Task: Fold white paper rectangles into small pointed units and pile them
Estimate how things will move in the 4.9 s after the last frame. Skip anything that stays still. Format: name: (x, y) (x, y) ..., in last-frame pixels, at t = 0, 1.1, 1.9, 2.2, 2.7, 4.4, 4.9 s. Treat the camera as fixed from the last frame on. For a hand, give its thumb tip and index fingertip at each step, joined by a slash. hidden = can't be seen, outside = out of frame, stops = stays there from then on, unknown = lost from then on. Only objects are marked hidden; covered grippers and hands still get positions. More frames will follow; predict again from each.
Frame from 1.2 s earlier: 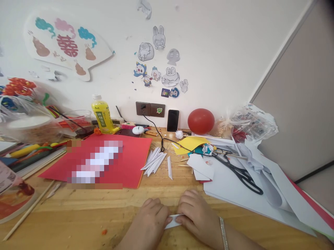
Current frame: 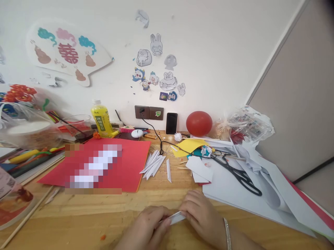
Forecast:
folded white paper strip: (177, 217) (171, 219) (175, 216) (172, 223) (174, 216) (175, 231) (169, 234)
left hand: (168, 219)/(173, 227) (164, 221)/(165, 229) (159, 213)/(156, 228) (163, 219)/(159, 235) (158, 217)/(154, 230) unknown
right hand: (184, 210)/(181, 217) (180, 218)/(178, 223) (182, 217)/(180, 224) (182, 218)/(181, 237) (185, 211)/(181, 209) (169, 236)/(172, 236) (176, 234)/(176, 236)

